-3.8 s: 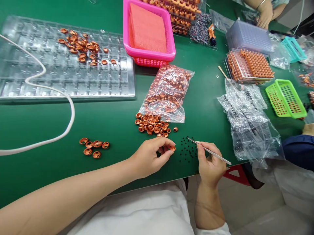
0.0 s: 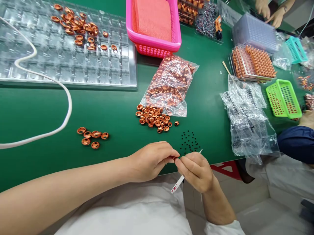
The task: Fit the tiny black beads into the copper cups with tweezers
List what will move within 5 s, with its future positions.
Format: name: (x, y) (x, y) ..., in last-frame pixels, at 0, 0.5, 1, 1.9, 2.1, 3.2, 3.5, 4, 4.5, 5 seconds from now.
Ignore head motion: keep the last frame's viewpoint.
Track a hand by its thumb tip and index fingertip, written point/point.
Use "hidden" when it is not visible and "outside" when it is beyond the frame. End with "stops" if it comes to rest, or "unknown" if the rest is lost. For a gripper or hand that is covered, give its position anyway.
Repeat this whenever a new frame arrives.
metal tweezers: (184, 175) (184, 177) (184, 176) (187, 178) (194, 177) (179, 170) (207, 173) (205, 175) (187, 181) (185, 184)
copper cup: (175, 158) (175, 159) (176, 159) (175, 159) (176, 159) (174, 159) (177, 161) (177, 162) (175, 163) (176, 165)
left hand: (175, 158)/(180, 160) (173, 159)/(179, 163) (172, 159)/(179, 162) (172, 159)/(179, 162) (174, 158)/(179, 161) (172, 160)/(178, 163) (178, 165)/(181, 162) (178, 165)/(181, 162) (175, 165)/(180, 165) (175, 166)/(180, 167)
right hand: (182, 168)/(174, 163) (182, 170)/(173, 165) (180, 169)/(172, 164) (181, 166)/(175, 164) (183, 165)/(180, 163) (176, 165)/(173, 167) (189, 162)/(191, 163) (191, 165)/(193, 165) (181, 172)/(177, 168) (184, 177)/(174, 171)

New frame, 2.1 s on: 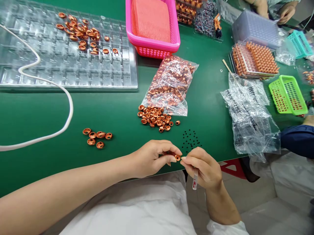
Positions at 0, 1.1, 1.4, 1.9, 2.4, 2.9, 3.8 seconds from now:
metal tweezers: (196, 175) (181, 168) (208, 170) (207, 173) (189, 179) (187, 182) (182, 173)
copper cup: (178, 157) (175, 157) (179, 160) (179, 160) (177, 161) (178, 164) (169, 158)
left hand: (176, 157)/(181, 159) (174, 158)/(179, 161) (180, 163)/(182, 160) (180, 163)/(183, 160) (177, 163)/(182, 163) (176, 164)/(182, 165) (167, 159)/(172, 161)
right hand: (184, 163)/(182, 161) (178, 163)/(175, 165) (191, 161)/(192, 161) (192, 163)/(194, 163) (183, 170)/(178, 166) (186, 175)/(176, 169) (179, 166)/(173, 166)

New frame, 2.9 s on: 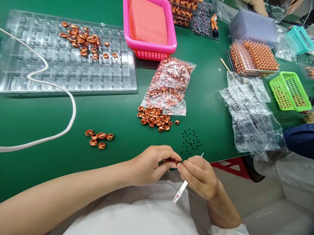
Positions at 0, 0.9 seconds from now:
metal tweezers: (187, 180) (182, 172)
copper cup: (177, 163) (168, 157)
left hand: (176, 163)/(181, 164) (167, 158)/(171, 160)
right hand: (186, 174)/(176, 168) (179, 165)/(173, 165)

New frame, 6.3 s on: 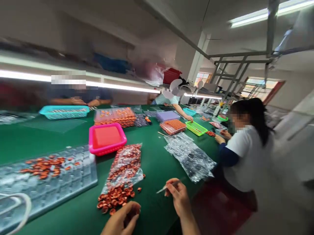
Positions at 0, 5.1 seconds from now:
metal tweezers: (169, 186) (166, 180)
right hand: (169, 184)/(168, 184) (164, 184)/(160, 192)

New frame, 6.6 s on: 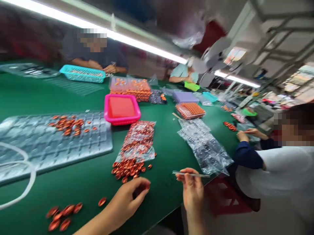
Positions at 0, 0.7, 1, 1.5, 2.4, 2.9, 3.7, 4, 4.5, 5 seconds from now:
metal tweezers: (191, 174) (188, 174) (187, 173) (186, 168) (185, 169) (183, 169) (183, 169) (186, 174) (174, 192) (172, 192)
tiny black bead: hidden hidden hidden hidden (165, 169) (165, 169) (166, 169) (165, 173) (150, 190) (150, 190)
right hand: (187, 173)/(185, 171) (182, 173)/(183, 172) (181, 173)/(183, 170) (178, 169)/(179, 166) (176, 171)/(177, 168) (175, 171)/(175, 168) (175, 171)/(174, 169) (176, 175)/(177, 173) (164, 194)/(162, 190) (162, 194)/(161, 189)

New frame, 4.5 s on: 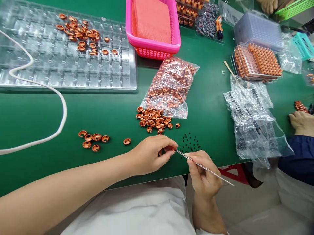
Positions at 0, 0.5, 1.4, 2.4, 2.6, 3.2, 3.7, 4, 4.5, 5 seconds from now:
metal tweezers: (205, 168) (203, 166) (203, 172) (216, 175) (209, 179) (190, 175) (189, 179) (188, 179) (190, 177) (222, 171)
copper cup: (173, 149) (173, 149) (173, 149) (175, 150) (176, 152) (177, 160) (177, 161) (177, 162) (177, 160) (177, 157)
tiny black bead: (175, 150) (175, 150) (175, 150) (175, 150) (177, 152) hidden hidden hidden hidden (178, 157)
left hand: (172, 150)/(177, 151) (173, 151)/(177, 151) (172, 151)/(177, 151) (174, 152)/(179, 150) (175, 154)/(181, 153) (176, 160)/(181, 161) (176, 161)/(181, 164) (176, 162)/(181, 166) (175, 159)/(180, 162) (175, 158)/(180, 159)
right hand: (189, 161)/(191, 159) (188, 160)/(189, 158) (187, 163)/(188, 161) (200, 166)/(198, 161) (200, 165)/(193, 158) (184, 168)/(176, 162) (184, 172)/(175, 166) (183, 172)/(174, 166) (185, 168)/(178, 160) (207, 160)/(202, 156)

